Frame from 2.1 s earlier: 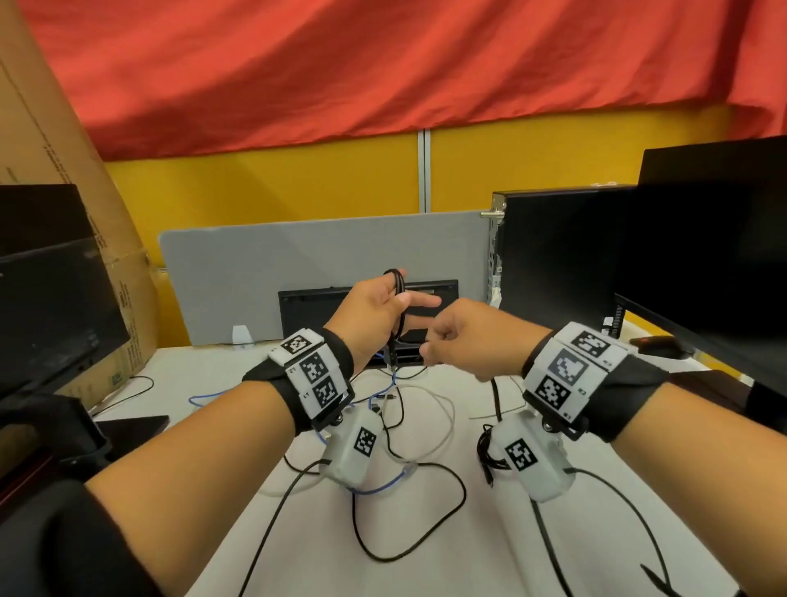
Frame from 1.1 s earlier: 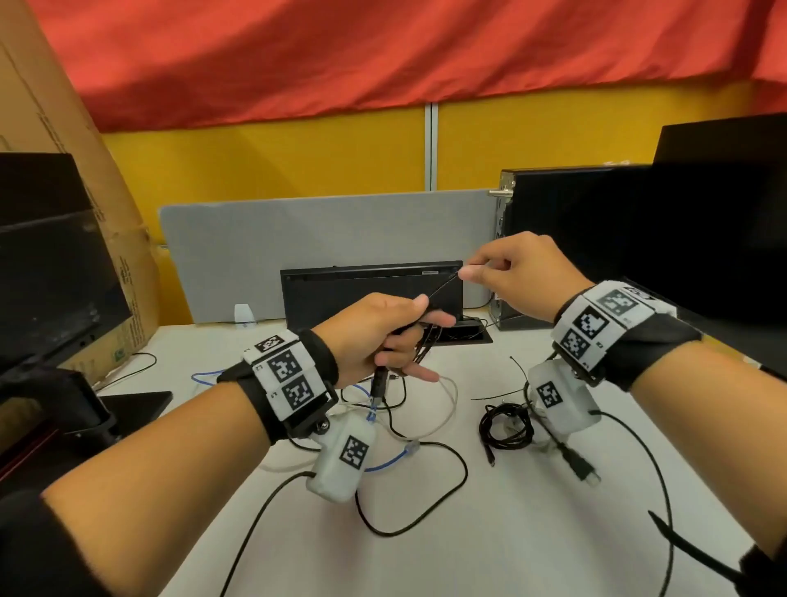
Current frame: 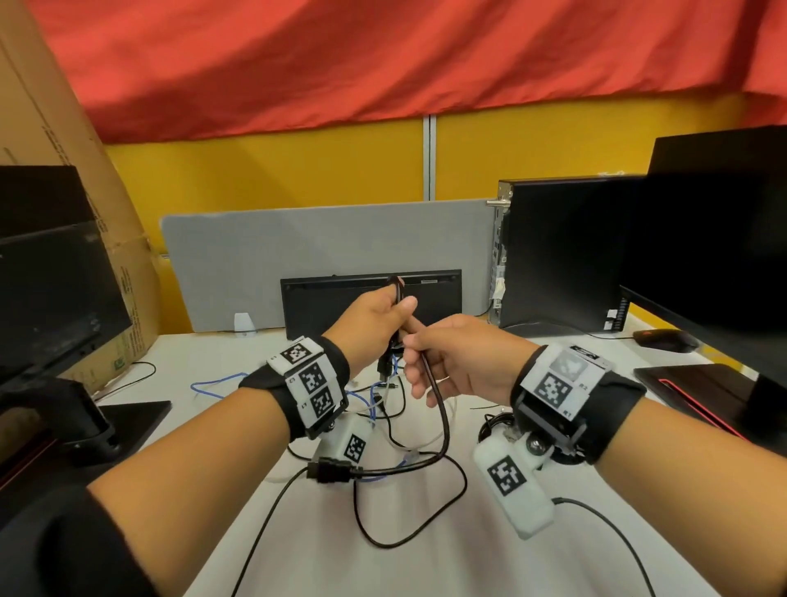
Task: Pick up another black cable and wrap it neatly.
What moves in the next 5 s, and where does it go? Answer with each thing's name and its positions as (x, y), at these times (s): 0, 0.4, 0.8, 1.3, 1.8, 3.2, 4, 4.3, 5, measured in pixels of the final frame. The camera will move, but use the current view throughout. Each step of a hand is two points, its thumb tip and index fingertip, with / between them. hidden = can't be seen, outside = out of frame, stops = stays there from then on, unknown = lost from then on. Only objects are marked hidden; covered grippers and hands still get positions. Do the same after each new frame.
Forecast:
black HDMI cable: (403, 332) (390, 309) (435, 370) (424, 354) (425, 350) (415, 353) (425, 341) (421, 334) (421, 329)
left hand: (411, 298)/(412, 319) (415, 304)/(427, 331) (424, 324)/(437, 356) (415, 308)/(416, 345) (418, 300)/(424, 327) (400, 306)/(400, 330) (405, 295)/(414, 318) (397, 286)/(409, 311) (395, 285)/(408, 313)
right hand: (402, 341)/(406, 362) (418, 314)/(380, 311) (447, 310)/(409, 286) (439, 328)/(409, 281) (427, 319)/(419, 315) (445, 265)/(441, 306) (446, 313)/(441, 322) (430, 317)/(422, 325) (415, 342)/(416, 333)

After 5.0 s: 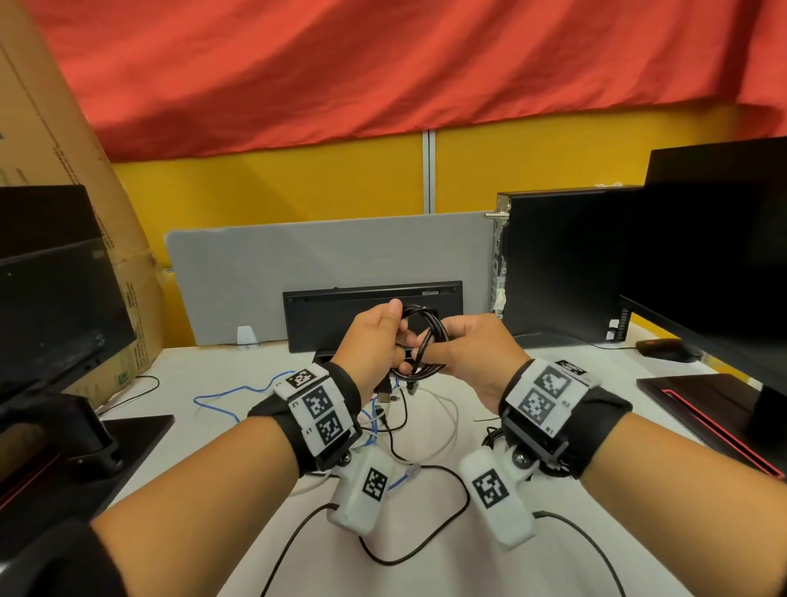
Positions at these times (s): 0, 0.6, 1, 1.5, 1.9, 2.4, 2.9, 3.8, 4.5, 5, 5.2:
black HDMI cable: (421, 342) (418, 349) (420, 330) (406, 323) (394, 321) (405, 317) (414, 314) (418, 329) (427, 325) (434, 344) (460, 358)
left hand: (395, 299)/(408, 327) (398, 296)/(409, 324) (394, 285)/(404, 311) (385, 279)/(393, 306) (371, 279)/(377, 307) (365, 290)/(387, 308) (392, 311)/(405, 312) (388, 328)/(408, 324) (401, 333)/(414, 318) (403, 335)/(411, 325) (430, 345)/(439, 343)
right hand: (415, 355)/(416, 346) (430, 328)/(417, 328) (418, 310)/(427, 316) (422, 315)/(408, 332) (415, 328)/(412, 346) (436, 327)/(426, 327) (431, 316)/(430, 321) (436, 334)/(448, 303) (421, 337)/(427, 313) (440, 344)/(437, 342) (469, 347)/(473, 353)

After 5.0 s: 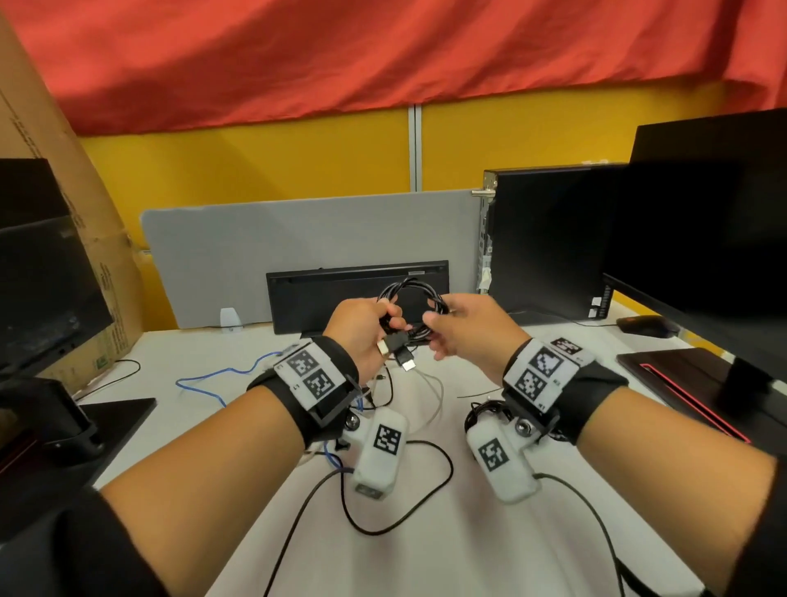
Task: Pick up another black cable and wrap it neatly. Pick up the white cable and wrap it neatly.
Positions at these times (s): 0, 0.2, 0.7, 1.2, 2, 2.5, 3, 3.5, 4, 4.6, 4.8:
black HDMI cable: (411, 314) (438, 329) (491, 409) (499, 405) (463, 412) stops
white USB cable: (439, 402) (439, 402) (439, 402) (439, 402) (405, 433) (382, 343) (380, 281) (382, 276) (414, 279) (411, 264) (406, 269)
left hand: (387, 313)/(395, 302) (415, 323)/(423, 320) (455, 405)/(450, 411) (462, 415)/(450, 418) (404, 448)/(399, 440) (378, 335)/(381, 343) (333, 287)/(326, 300) (292, 290)/(287, 301) (357, 274)/(357, 262) (365, 261)/(364, 282) (336, 271)/(329, 293)
right hand: (424, 321)/(421, 319) (453, 324)/(457, 330) (493, 388)/(501, 393) (494, 404)/(508, 402) (430, 400)/(414, 400) (390, 339)/(397, 352) (439, 271)/(444, 285) (470, 258)/(477, 273) (439, 261)/(447, 279) (463, 257)/(475, 279) (483, 259)/(492, 278)

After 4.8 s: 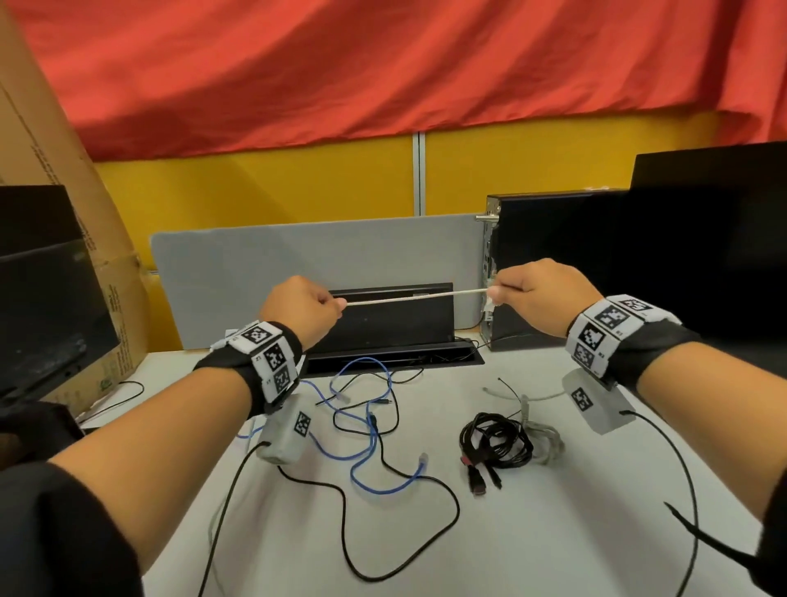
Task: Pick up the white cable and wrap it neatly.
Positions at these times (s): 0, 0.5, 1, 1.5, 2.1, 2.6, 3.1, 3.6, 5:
white USB cable: (416, 297) (419, 303) (426, 305) (412, 320) (502, 327) (448, 334) (438, 313) (385, 316) (396, 312)
left hand: (343, 296)/(337, 317) (405, 284)/(408, 274) (378, 297)/(378, 317) (316, 323)/(310, 345) (371, 359)/(375, 364) (434, 314)/(444, 329) (424, 298)/(445, 296) (388, 300)/(392, 268) (394, 280)/(406, 271)
right hand: (489, 285)/(499, 304) (447, 291)/(461, 313) (475, 299)/(484, 321) (509, 306)/(517, 326) (512, 292)/(506, 307) (439, 331)/(442, 329) (439, 325)/(432, 349) (412, 339)/(417, 370) (407, 350)/(403, 374)

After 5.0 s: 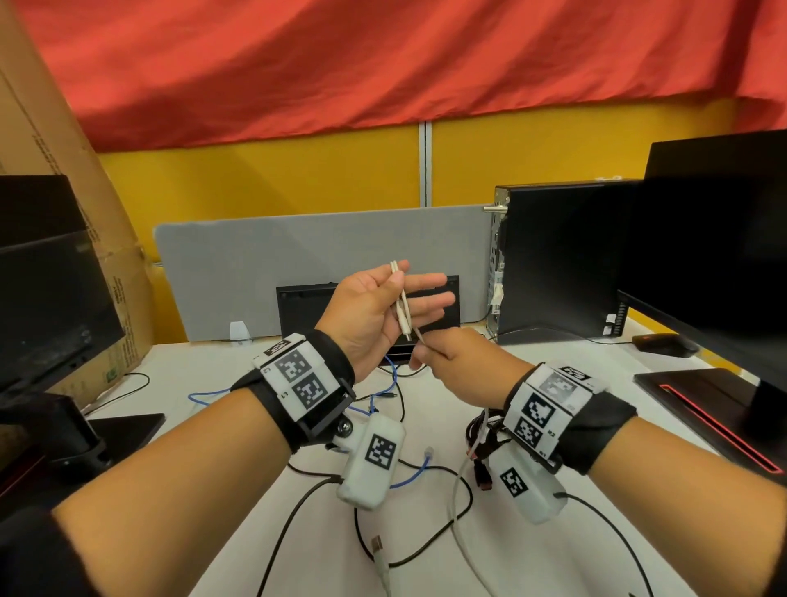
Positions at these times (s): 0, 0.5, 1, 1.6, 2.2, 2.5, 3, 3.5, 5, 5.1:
white USB cable: (402, 305) (386, 308) (416, 317) (415, 318) (407, 310) (397, 322) (417, 339) (429, 334) (422, 344) (425, 353)
left hand: (400, 272)/(413, 263) (390, 293)/(400, 276) (419, 300)/(447, 293) (418, 290)/(439, 287) (402, 278)/(418, 275) (403, 308)/(424, 288) (419, 322)/(450, 322) (418, 322)/(450, 317) (419, 340)/(416, 367) (421, 328)/(425, 365)
right hand: (413, 344)/(409, 368) (412, 306)/(416, 333) (441, 258)/(436, 277) (434, 315)/(413, 322) (415, 357)/(411, 376) (417, 347)/(436, 376) (425, 304)/(434, 308) (447, 315)/(437, 322) (426, 354)/(422, 356) (433, 338)/(429, 338)

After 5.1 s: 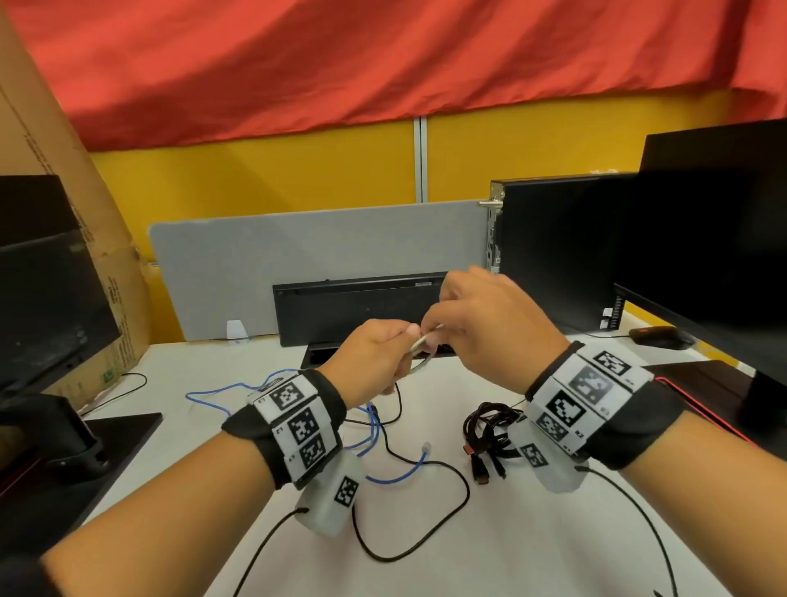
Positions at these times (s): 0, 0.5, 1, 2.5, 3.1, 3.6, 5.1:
white USB cable: (419, 348) (428, 354) (426, 356) (418, 363) (415, 368) (417, 353) (416, 339)
left hand: (415, 324)/(420, 360) (406, 309)/(417, 336) (409, 304)/(424, 344) (407, 323)/(417, 347) (405, 325)/(416, 351) (402, 310)/(414, 340) (398, 305)/(406, 329)
right hand: (428, 333)/(423, 334) (418, 325)/(405, 280) (432, 320)/(407, 307) (450, 278)/(448, 314) (440, 324)/(428, 312) (433, 325)/(416, 335) (442, 295)/(436, 316)

